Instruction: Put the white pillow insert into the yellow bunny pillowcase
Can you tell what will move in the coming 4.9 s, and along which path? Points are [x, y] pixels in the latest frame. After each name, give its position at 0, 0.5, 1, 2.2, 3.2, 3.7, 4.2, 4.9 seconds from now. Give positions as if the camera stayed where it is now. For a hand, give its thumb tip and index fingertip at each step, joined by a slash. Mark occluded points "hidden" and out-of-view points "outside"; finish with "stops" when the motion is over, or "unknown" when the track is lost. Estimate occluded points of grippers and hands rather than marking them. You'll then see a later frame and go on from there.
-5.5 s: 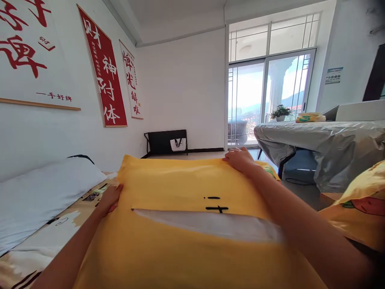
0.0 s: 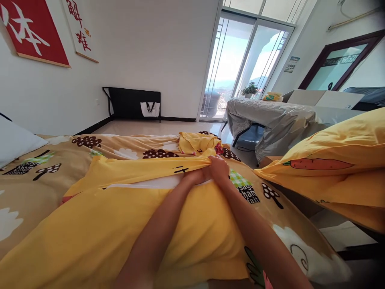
left hand: [209, 170]/[207, 163] [206, 171]/[206, 168] [206, 184]/[208, 181] [206, 179]/[209, 175] [204, 181]/[214, 176] [208, 180]/[210, 178] [214, 180]/[216, 180] [209, 174]/[211, 168]
right hand: [213, 163]/[208, 162] [213, 161]/[208, 157] [216, 164]/[210, 160] [216, 166]/[212, 167] [216, 168]/[214, 169] [218, 167]/[211, 164] [213, 166]/[212, 168] [213, 168]/[213, 171]

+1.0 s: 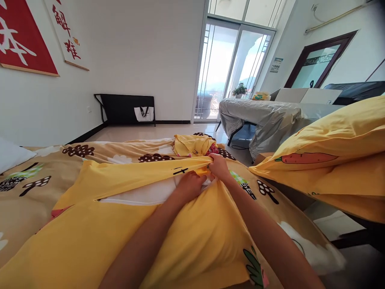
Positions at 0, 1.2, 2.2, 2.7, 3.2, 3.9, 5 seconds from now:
left hand: [202, 185]/[204, 182] [202, 180]/[205, 176] [200, 182]/[209, 177] [204, 182]/[206, 179] [210, 181]/[212, 181] [205, 175]/[207, 169] [206, 175]/[208, 168]
right hand: [211, 164]/[205, 161] [210, 167]/[207, 168] [212, 169]/[209, 170] [212, 167]/[206, 165] [208, 167]/[207, 169] [208, 169]/[208, 172] [209, 171]/[204, 168]

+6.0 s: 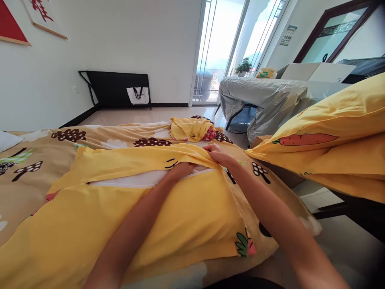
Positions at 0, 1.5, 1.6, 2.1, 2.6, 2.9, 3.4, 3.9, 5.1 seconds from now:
yellow bunny pillowcase: [135, 205] [160, 198] [163, 196] [169, 194] [171, 195] [169, 197] [159, 183] [121, 179] [150, 173]
white pillow insert: [138, 180] [182, 202] [183, 207] [183, 210] [183, 208] [174, 206] [169, 209] [127, 250] [186, 215]
left hand: [198, 159]/[202, 158] [246, 111]/[231, 115] [250, 115]/[239, 117] [253, 121]/[235, 114] [253, 120]/[235, 125] [170, 131]/[167, 134] [127, 114]/[116, 128] [59, 55]/[40, 81] outside
right hand: [203, 157]/[199, 157] [240, 108]/[234, 112] [246, 107]/[240, 110] [251, 113]/[242, 112] [249, 117]/[240, 117] [250, 114]/[245, 108] [246, 101]/[245, 111] outside/[313, 5] [318, 36]/[333, 33]

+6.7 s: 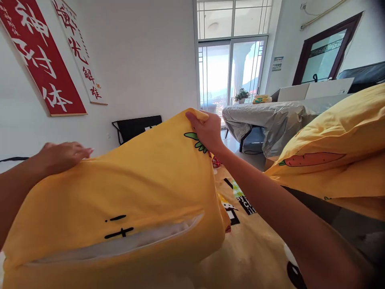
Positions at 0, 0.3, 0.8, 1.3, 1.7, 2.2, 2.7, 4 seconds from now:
yellow bunny pillowcase: [126, 209] [139, 212] [148, 214] [146, 221] [140, 207] [138, 199] [136, 203] [118, 225]
white pillow insert: [126, 243] [141, 247] [156, 248] [155, 241] [150, 223] [145, 210] [144, 217] [121, 188]
right hand: [187, 113]/[196, 126] [190, 98]/[200, 115] [209, 186]/[202, 176] [212, 202]/[213, 200] [213, 220]/[211, 214] [209, 222]/[209, 223] [220, 220]/[209, 205] [192, 196]/[189, 190]

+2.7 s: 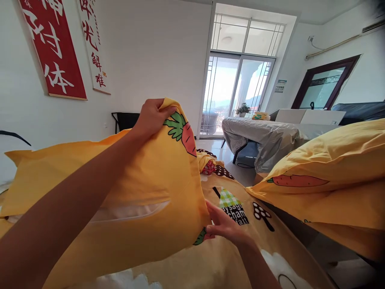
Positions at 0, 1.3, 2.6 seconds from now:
yellow bunny pillowcase: [117, 197] [96, 217] [70, 226]
white pillow insert: [123, 212] [106, 179] [114, 235]
right hand: [201, 226]/[192, 209] [178, 199]/[176, 191] [168, 244]/[173, 236]

